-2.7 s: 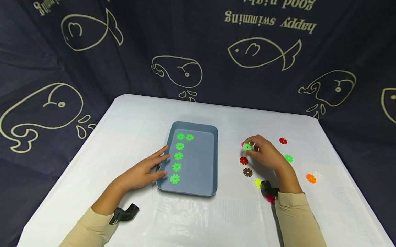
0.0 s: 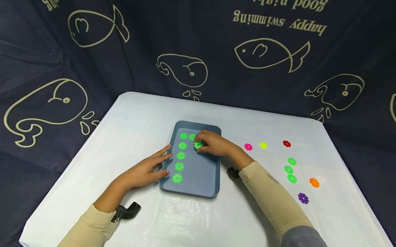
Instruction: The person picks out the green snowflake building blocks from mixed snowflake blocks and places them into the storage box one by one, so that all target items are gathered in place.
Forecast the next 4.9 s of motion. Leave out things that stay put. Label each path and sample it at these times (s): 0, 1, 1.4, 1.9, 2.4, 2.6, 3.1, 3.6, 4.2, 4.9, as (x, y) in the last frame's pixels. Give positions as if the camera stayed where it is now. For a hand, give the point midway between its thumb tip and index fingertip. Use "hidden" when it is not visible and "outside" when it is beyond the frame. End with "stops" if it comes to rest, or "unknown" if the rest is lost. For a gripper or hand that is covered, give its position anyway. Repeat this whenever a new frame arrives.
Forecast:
right hand: (196, 147) (191, 149) (191, 149) (191, 150) (191, 148) (193, 145) (207, 142) (227, 147) (253, 152) (283, 159)

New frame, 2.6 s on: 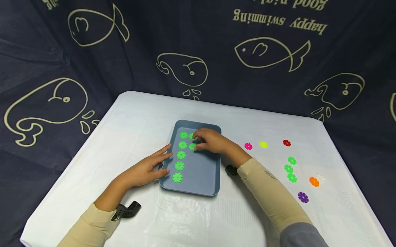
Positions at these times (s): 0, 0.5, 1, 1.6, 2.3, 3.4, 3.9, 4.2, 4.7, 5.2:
right hand: (194, 145) (207, 141) (227, 146) (253, 151) (283, 158) (294, 162) stops

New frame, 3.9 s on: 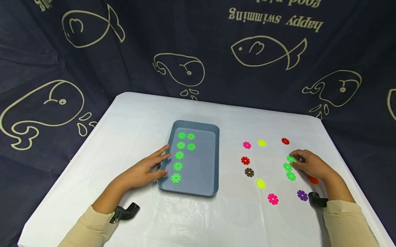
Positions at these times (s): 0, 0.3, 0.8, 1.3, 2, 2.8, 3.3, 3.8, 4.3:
green snowflake block: (291, 158) (291, 159) (291, 159) (290, 160) (292, 159) (283, 151) (267, 145) (255, 141) (245, 138)
right hand: (291, 162) (291, 162) (292, 162) (291, 162) (292, 161) (284, 154) (269, 148) (256, 143) (245, 139)

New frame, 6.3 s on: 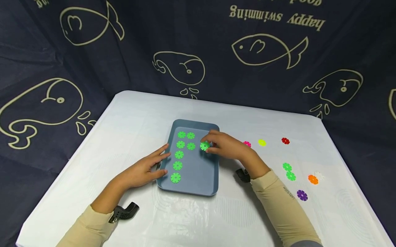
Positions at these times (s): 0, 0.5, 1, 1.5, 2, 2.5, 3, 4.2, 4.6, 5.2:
green snowflake block: (205, 145) (196, 152) (192, 155) stops
right hand: (204, 149) (195, 154) (190, 157) (190, 159) (189, 159) (189, 159) (190, 157) (228, 145) (252, 150) (280, 159)

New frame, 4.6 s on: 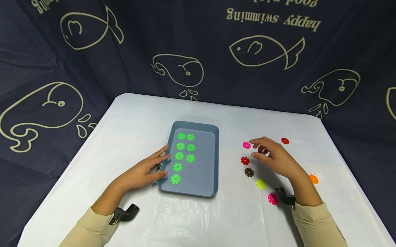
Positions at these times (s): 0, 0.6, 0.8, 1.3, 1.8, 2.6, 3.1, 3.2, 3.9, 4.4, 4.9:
right hand: (252, 150) (279, 159) (285, 161) (288, 166) (288, 169) (288, 169) (287, 168) (287, 168) (287, 168) (287, 166) (284, 164)

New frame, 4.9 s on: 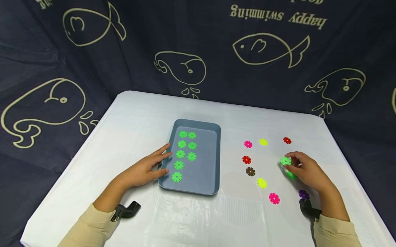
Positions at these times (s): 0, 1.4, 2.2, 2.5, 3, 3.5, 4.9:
green snowflake block: (286, 161) (262, 154) (246, 150) (238, 150) (226, 152) (212, 155) (192, 166)
right hand: (286, 163) (263, 156) (247, 153) (239, 153) (226, 155) (213, 158) (191, 169)

